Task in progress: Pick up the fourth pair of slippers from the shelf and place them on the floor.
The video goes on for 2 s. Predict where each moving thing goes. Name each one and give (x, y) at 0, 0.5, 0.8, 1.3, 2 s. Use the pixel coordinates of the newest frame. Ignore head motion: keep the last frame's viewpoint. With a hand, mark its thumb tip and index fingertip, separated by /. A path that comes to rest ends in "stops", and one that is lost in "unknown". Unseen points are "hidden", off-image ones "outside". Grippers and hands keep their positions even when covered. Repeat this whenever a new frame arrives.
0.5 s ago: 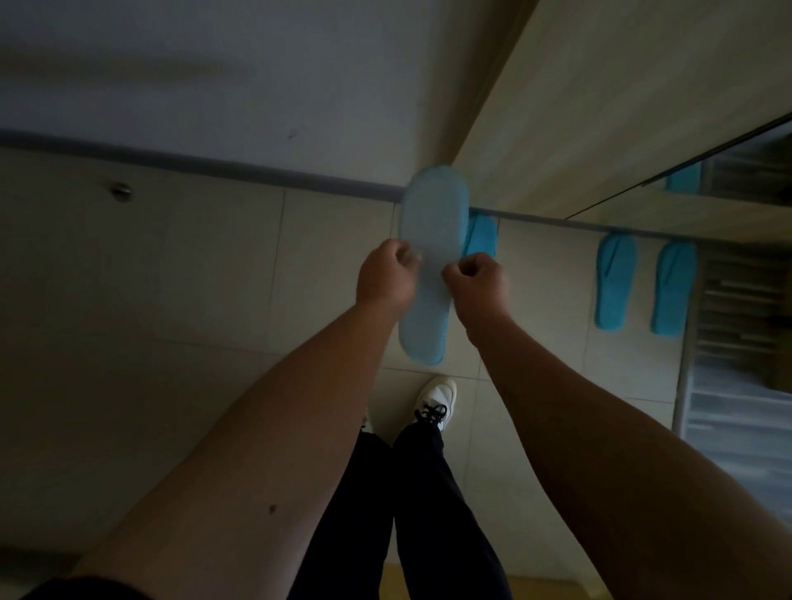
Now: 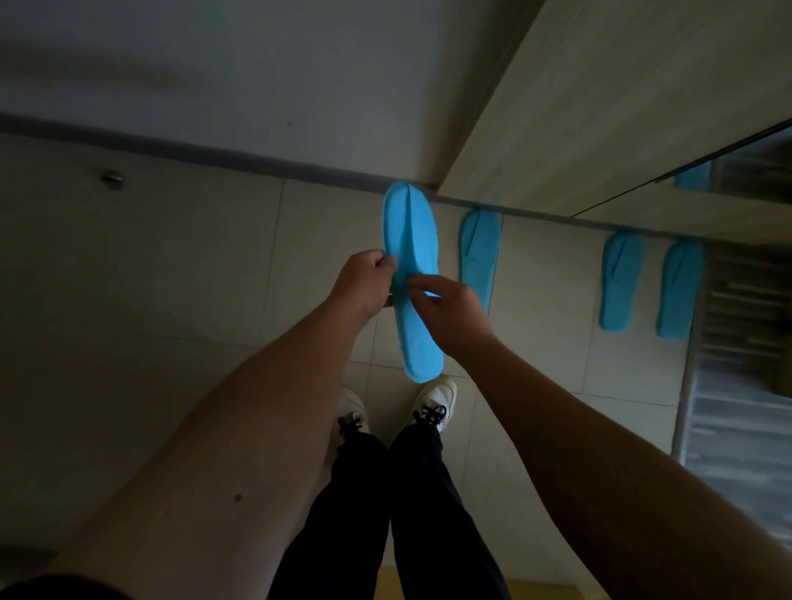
blue slipper: (415, 280) (422, 267) (419, 263) (415, 254) (410, 253)
left hand: (392, 256)/(406, 265) (396, 245)/(402, 249) (399, 245)/(399, 255) (396, 237)/(394, 240) (388, 235)/(388, 240)
right hand: (415, 287)/(408, 282) (446, 262)/(446, 270) (438, 261)/(439, 268) (431, 249)/(433, 255) (432, 249)/(432, 251)

